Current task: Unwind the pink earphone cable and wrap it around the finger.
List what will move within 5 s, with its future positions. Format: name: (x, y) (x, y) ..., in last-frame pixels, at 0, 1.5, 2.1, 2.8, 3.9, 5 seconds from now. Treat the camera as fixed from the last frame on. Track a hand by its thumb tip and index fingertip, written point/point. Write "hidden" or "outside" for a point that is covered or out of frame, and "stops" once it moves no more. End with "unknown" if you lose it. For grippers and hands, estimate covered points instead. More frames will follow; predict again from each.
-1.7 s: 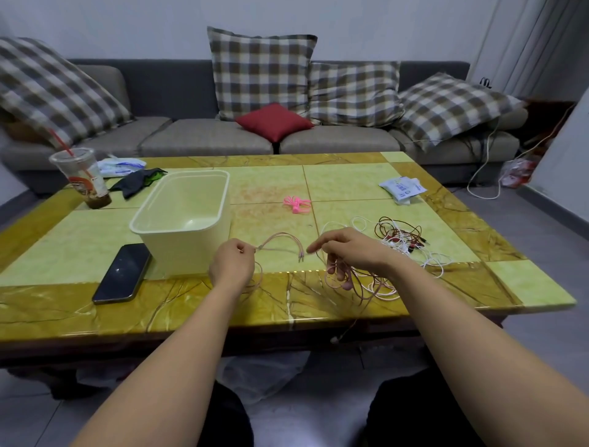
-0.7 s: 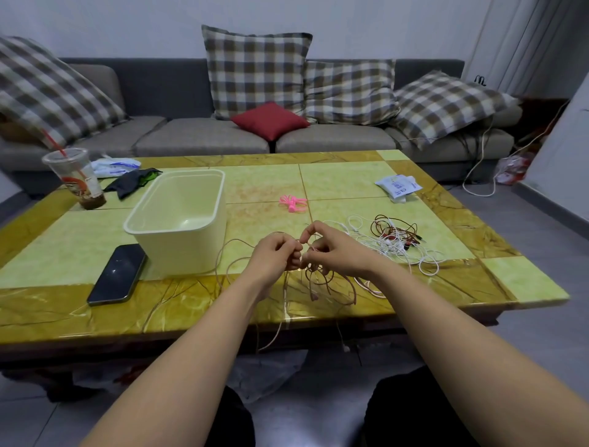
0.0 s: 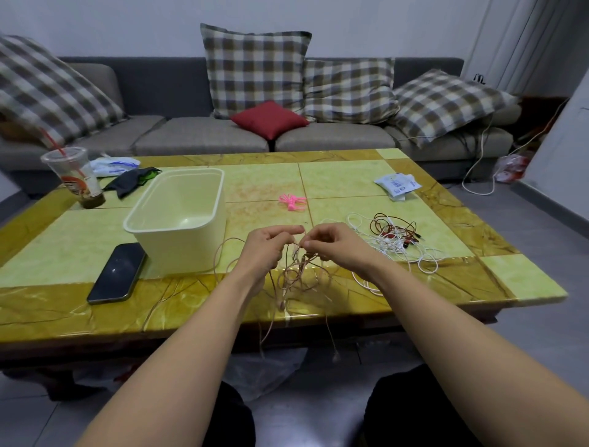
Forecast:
pink earphone cable: (298, 270) (316, 274) (321, 255) (311, 257) (332, 275) (320, 266)
left hand: (290, 238)/(304, 229) (306, 249)/(315, 212) (293, 247)/(304, 232) (300, 233)/(310, 245) (307, 251)/(312, 258) (302, 242)/(307, 252)
right hand: (304, 243)/(302, 245) (310, 243)/(305, 235) (356, 214)/(345, 207) (314, 238)/(306, 221) (308, 252)/(312, 254) (311, 243)/(313, 248)

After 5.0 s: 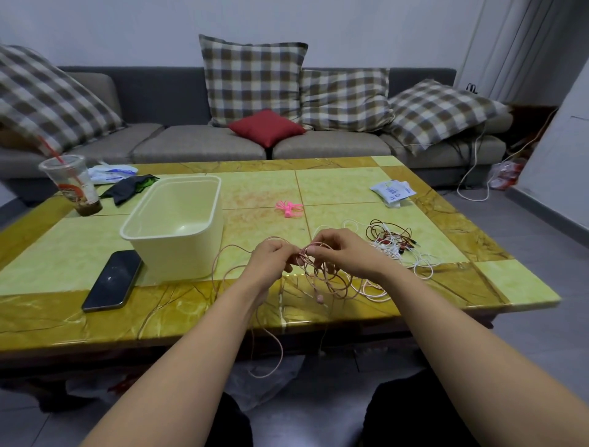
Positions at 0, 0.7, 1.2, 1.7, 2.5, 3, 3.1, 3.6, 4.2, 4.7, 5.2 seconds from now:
pink earphone cable: (316, 272) (304, 266) (311, 267) (312, 273) (314, 266) (316, 264) (322, 266) (324, 259) (309, 267) (312, 268) (312, 252)
left hand: (298, 248)/(303, 258) (290, 246)/(297, 249) (291, 248)/(300, 253) (294, 250)/(302, 257) (289, 252)/(295, 254) (298, 249)/(306, 253) (301, 253)/(307, 258) (301, 247)/(306, 255) (283, 246)/(296, 249) (296, 245)/(307, 245) (294, 238)/(303, 237)
right hand: (307, 249)/(308, 254) (316, 252)/(319, 270) (308, 247)/(315, 255) (304, 259)/(312, 261) (315, 249)/(318, 248) (320, 244)/(321, 240) (323, 249)/(324, 247) (324, 222)/(324, 226) (317, 249)/(319, 257) (320, 233)/(323, 229) (328, 233)/(326, 241)

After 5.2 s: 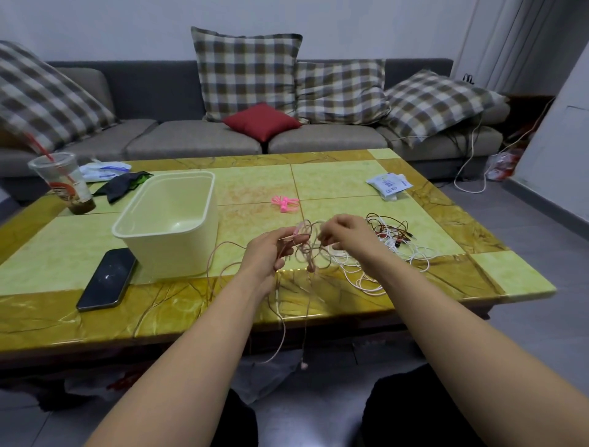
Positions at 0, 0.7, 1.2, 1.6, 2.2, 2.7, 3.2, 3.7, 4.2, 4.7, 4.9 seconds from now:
pink earphone cable: (307, 247) (290, 251) (298, 239) (306, 255) (304, 268) (310, 268) (325, 259) (326, 271) (332, 266) (315, 272) (310, 271)
left hand: (289, 233)/(299, 232) (267, 227)/(277, 221) (272, 223)/(278, 220) (281, 232)/(281, 230) (292, 223)/(318, 232) (289, 223)/(310, 223) (290, 235)/(301, 220) (294, 235)/(293, 212) (308, 242)/(306, 253) (307, 245)/(311, 260) (291, 232)/(302, 243)
right hand: (324, 228)/(321, 236) (330, 253)/(327, 246) (349, 203)/(354, 222) (335, 262)/(358, 284) (316, 253)/(307, 229) (299, 253)/(302, 258) (311, 235)/(318, 248) (320, 254)/(314, 231) (322, 237)/(317, 250) (321, 238)/(312, 240) (320, 268)/(308, 274)

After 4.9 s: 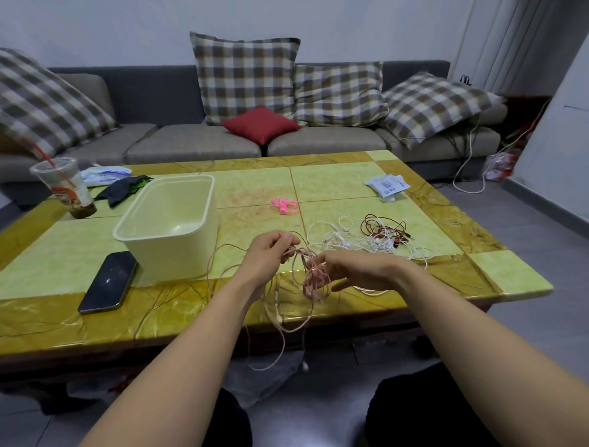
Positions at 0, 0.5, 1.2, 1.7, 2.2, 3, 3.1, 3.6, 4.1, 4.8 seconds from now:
pink earphone cable: (308, 272) (304, 258) (303, 252) (301, 248) (296, 251) (312, 242) (312, 247) (310, 249) (303, 243) (306, 240)
left hand: (290, 234)/(300, 244) (270, 231)/(287, 229) (289, 232)/(288, 214) (280, 239)/(280, 221) (271, 240)/(267, 221) (315, 241)/(293, 221) (316, 247)/(299, 228) (313, 249)/(303, 237) (302, 247)/(292, 231) (284, 227)/(304, 217)
right hand: (318, 269)/(307, 275) (319, 260)/(314, 273) (313, 258)/(315, 257) (319, 232)/(318, 236) (336, 257)/(341, 274) (328, 234)/(320, 245) (331, 231)/(325, 240) (317, 232)/(325, 235) (328, 242)/(315, 236) (321, 234)/(321, 230)

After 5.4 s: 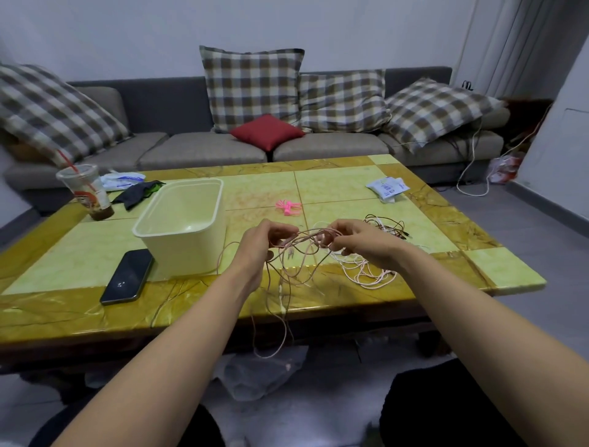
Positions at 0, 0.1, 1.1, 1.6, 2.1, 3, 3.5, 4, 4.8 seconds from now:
pink earphone cable: (299, 250) (299, 249) (315, 254) (306, 258) (309, 253) (324, 254) (321, 256) (323, 243) (322, 235)
left hand: (273, 227)/(299, 231) (274, 224)/(298, 228) (297, 249)/(304, 246) (295, 245)/(296, 249) (298, 250)/(299, 252) (306, 238)/(303, 248) (303, 243)/(303, 246) (295, 235)/(296, 237) (271, 227)/(277, 227)
right hand: (330, 246)/(324, 242) (319, 241)/(319, 246) (314, 235)/(313, 233) (319, 253)/(318, 262) (318, 252)/(330, 254) (322, 227)/(326, 237) (315, 233)/(308, 246) (334, 221)/(328, 232) (351, 202)/(338, 208)

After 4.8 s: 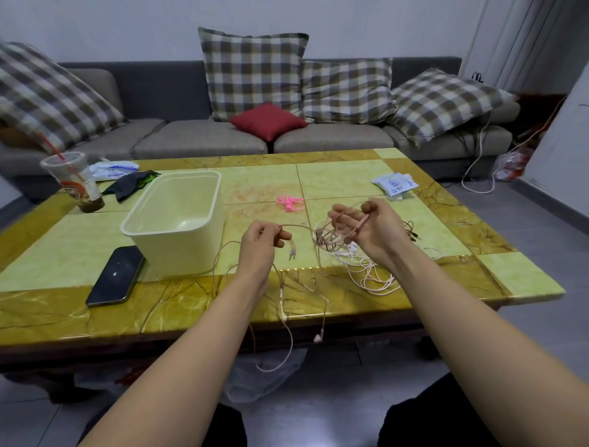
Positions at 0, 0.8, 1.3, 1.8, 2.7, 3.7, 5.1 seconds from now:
pink earphone cable: (329, 238) (363, 271) (353, 282) (352, 281) (345, 293) (343, 290) (326, 270)
left hand: (273, 228)/(280, 228) (228, 235)/(237, 236) (317, 256)/(328, 252) (235, 248)/(245, 244) (282, 232)/(283, 228) (317, 267)/(334, 254) (319, 249)/(319, 249)
right hand: (361, 202)/(348, 210) (331, 241)/(327, 256) (315, 251)/(317, 271) (328, 262)/(326, 279) (340, 294)/(330, 300) (319, 271)/(324, 286) (317, 257)/(312, 256)

